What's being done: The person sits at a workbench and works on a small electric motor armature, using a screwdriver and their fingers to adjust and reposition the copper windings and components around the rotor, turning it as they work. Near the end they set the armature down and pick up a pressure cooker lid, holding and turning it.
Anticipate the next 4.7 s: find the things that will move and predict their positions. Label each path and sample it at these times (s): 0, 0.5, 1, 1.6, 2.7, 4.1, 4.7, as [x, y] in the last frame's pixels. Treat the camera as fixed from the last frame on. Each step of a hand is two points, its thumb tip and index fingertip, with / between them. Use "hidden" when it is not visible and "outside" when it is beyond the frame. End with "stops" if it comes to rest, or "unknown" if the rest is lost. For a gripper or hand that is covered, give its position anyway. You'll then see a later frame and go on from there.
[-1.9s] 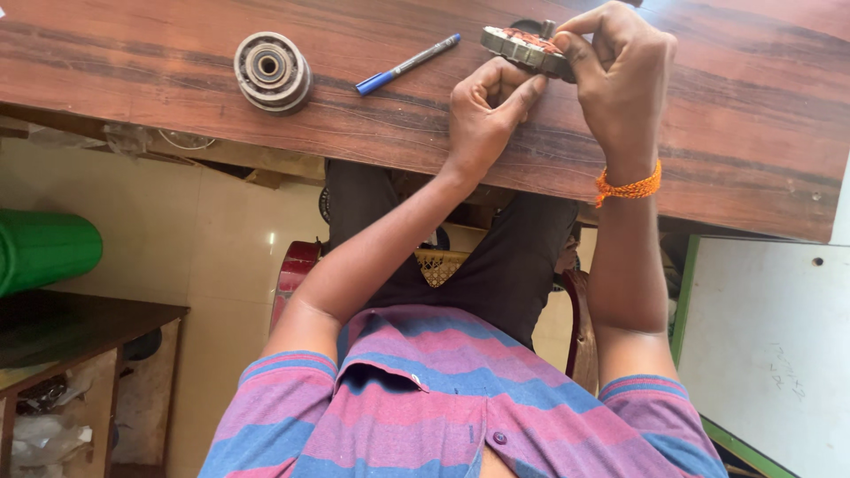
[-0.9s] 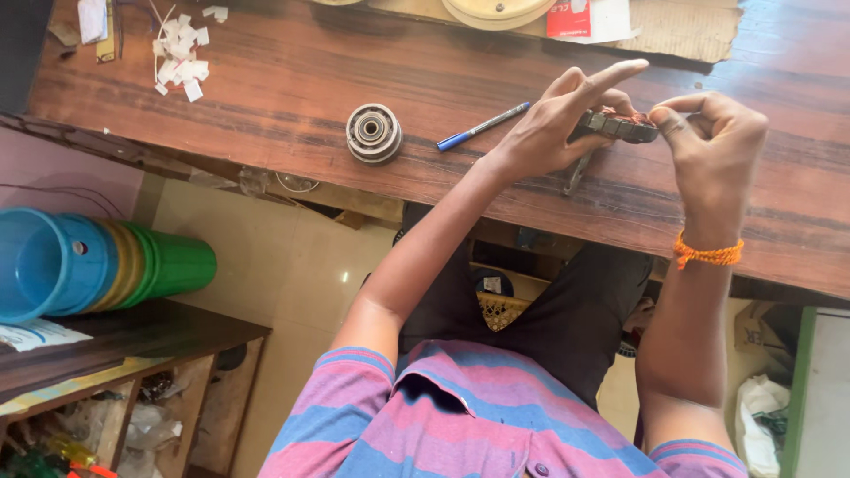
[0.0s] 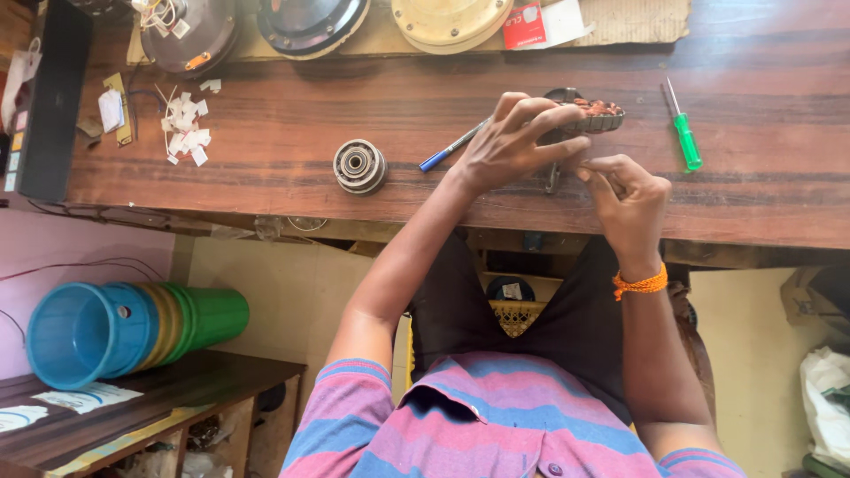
motor armature with copper windings: [580, 116] [563, 116] [552, 116] [570, 119] [568, 112] [576, 120] [579, 119]
left hand: [560, 151]/[585, 144] [566, 143]/[554, 148] [556, 138]/[548, 144] [570, 138]/[581, 96] [564, 155]/[574, 143] [586, 134]/[583, 71] [573, 149]/[583, 139]
right hand: [587, 169]/[587, 166] [599, 133]/[601, 133] [574, 94]/[573, 94] [601, 103]/[608, 104] [602, 171]/[607, 176] [613, 93]/[621, 95] [582, 162]/[582, 162]

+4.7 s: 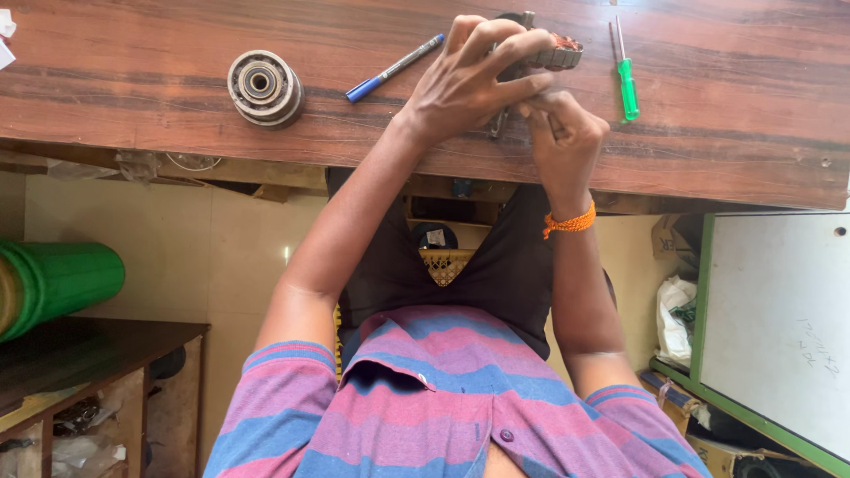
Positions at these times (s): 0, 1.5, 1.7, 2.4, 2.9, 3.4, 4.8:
motor armature with copper windings: [538, 50] [538, 55] [540, 53] [519, 47] [509, 43] [532, 48] [521, 47]
left hand: [526, 88]/[541, 76] [544, 77]/outside [543, 75]/[558, 14] [523, 85]/[516, 85] [521, 73]/[516, 77] [549, 78]/[543, 38] [529, 85]/[519, 87]
right hand: [532, 104]/[532, 104] [568, 61]/[576, 69] [553, 70]/[556, 77] [550, 104]/[553, 105] [540, 27]/[541, 25] [568, 19]/[569, 19] [561, 97]/[566, 96]

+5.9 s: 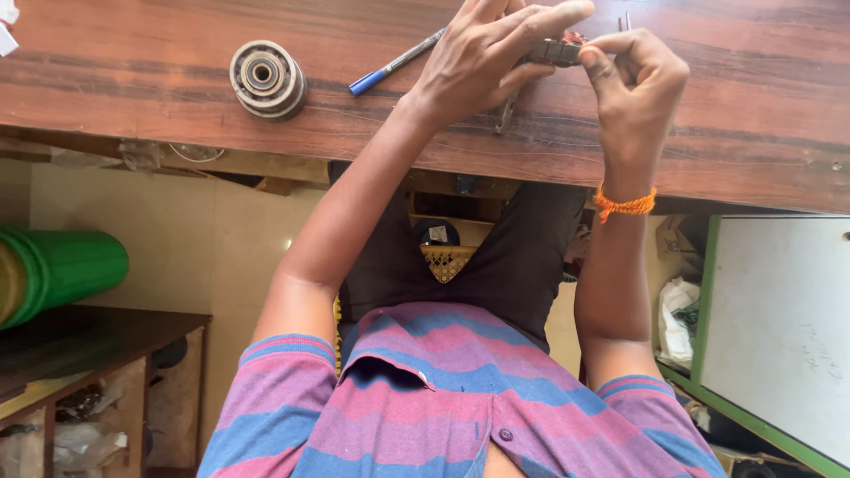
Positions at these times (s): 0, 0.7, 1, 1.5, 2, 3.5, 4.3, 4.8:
motor armature with copper windings: [545, 49] [537, 41] [530, 38] [518, 35] [541, 47] [514, 37] [541, 45] [543, 40]
left hand: [549, 71]/[573, 1] [534, 85]/[532, 75] [531, 72]/[517, 71] [528, 61]/[512, 74] [542, 63]/outside [524, 68]/[510, 80] [542, 66]/[554, 6] [529, 83]/[541, 71]
right hand: [580, 46]/[590, 52] [552, 95]/[553, 94] [565, 77]/[565, 75] [554, 7]/[552, 6] [576, 32]/[584, 31] [555, 31]/[558, 28] [587, 51]/[592, 51] [535, 99]/[536, 95]

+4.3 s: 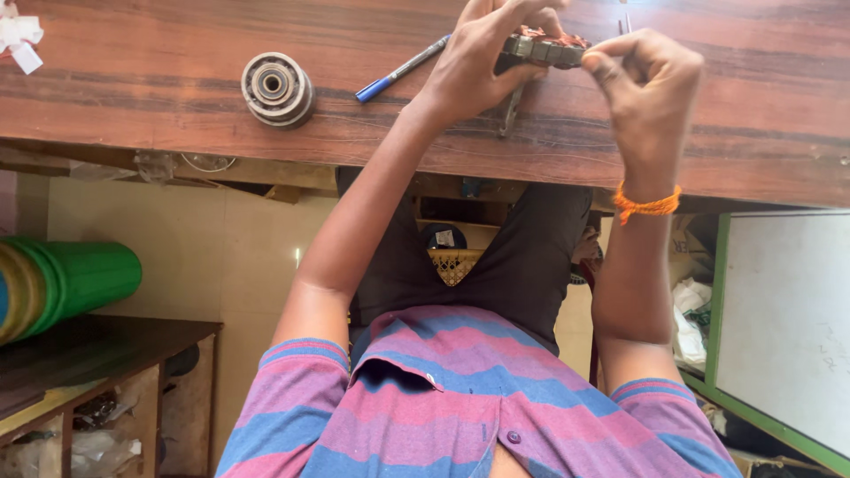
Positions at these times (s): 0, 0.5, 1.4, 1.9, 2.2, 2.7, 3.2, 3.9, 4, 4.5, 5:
motor armature with copper windings: [542, 49] [545, 44] [522, 40] [543, 50] [547, 49] [534, 44] [520, 40] [547, 51] [549, 50] [528, 42] [521, 38]
left hand: [544, 69]/[554, 11] [531, 86]/[543, 74] [531, 67]/[526, 72] [551, 69]/outside [547, 65]/[564, 11] [542, 87]/[532, 84] [527, 65]/[516, 80] [548, 67]/[558, 11] [545, 66]/[564, 26] [538, 82]/[527, 79] [532, 62]/[522, 73]
right hand: [588, 54]/[593, 53] [538, 102]/[539, 98] [558, 8]/[556, 7] [578, 55]/[586, 53] [551, 79]/[554, 82] [568, 100]/[572, 102] [555, 10]/[561, 18] [554, 76]/[557, 79] [546, 90]/[546, 91] [557, 94]/[561, 93] [553, 5]/[555, 3]

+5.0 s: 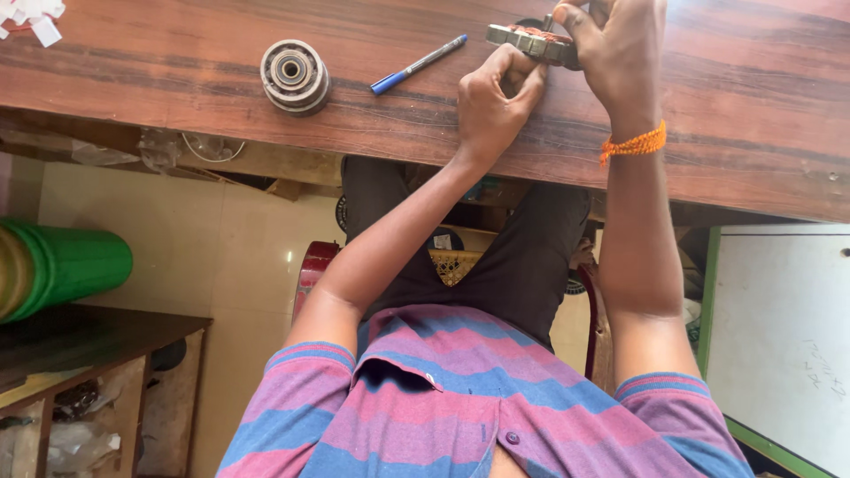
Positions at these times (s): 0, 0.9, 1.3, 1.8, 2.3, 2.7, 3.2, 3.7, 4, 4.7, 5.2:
motor armature with copper windings: [534, 44] [558, 53] [543, 48] [538, 46] [552, 58] [561, 59] [546, 50] [534, 49] [545, 48] [559, 57] [544, 49]
left hand: [543, 68]/[533, 77] [544, 79]/[569, 64] [541, 79]/[528, 83] [545, 73]/[542, 58] [561, 74]/[572, 39] [550, 71]/[574, 42] [546, 85]/[539, 84] [547, 72]/[542, 82] [566, 88]/[567, 64] [550, 92]/[567, 75] [541, 79]/[530, 84]
right hand: [566, 13]/[568, 12] [544, 107]/[544, 106] [572, 84]/[573, 85] [570, 17]/[588, 31] [585, 63]/[594, 65] [553, 94]/[559, 98] [569, 110]/[574, 113] [572, 22]/[572, 22] [592, 22]/[596, 26] [548, 106]/[550, 108] [575, 75]/[579, 78]

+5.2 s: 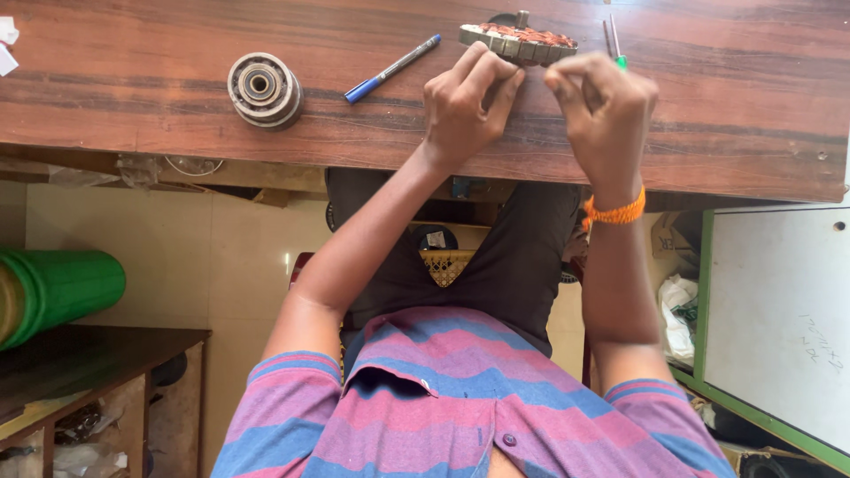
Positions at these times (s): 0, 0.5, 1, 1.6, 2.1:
motor armature with copper windings: [519, 44] [517, 42] [530, 52] [539, 53] [523, 54]
left hand: [519, 74]/[508, 80] [529, 69]/[516, 68] [541, 68]/[551, 21] [530, 73]/[547, 36] [512, 76]/[538, 36]
right hand: [553, 68]/[557, 71] [550, 12]/[550, 10] [569, 49]/[575, 48] [537, 91]/[543, 99] [525, 103]/[529, 98]

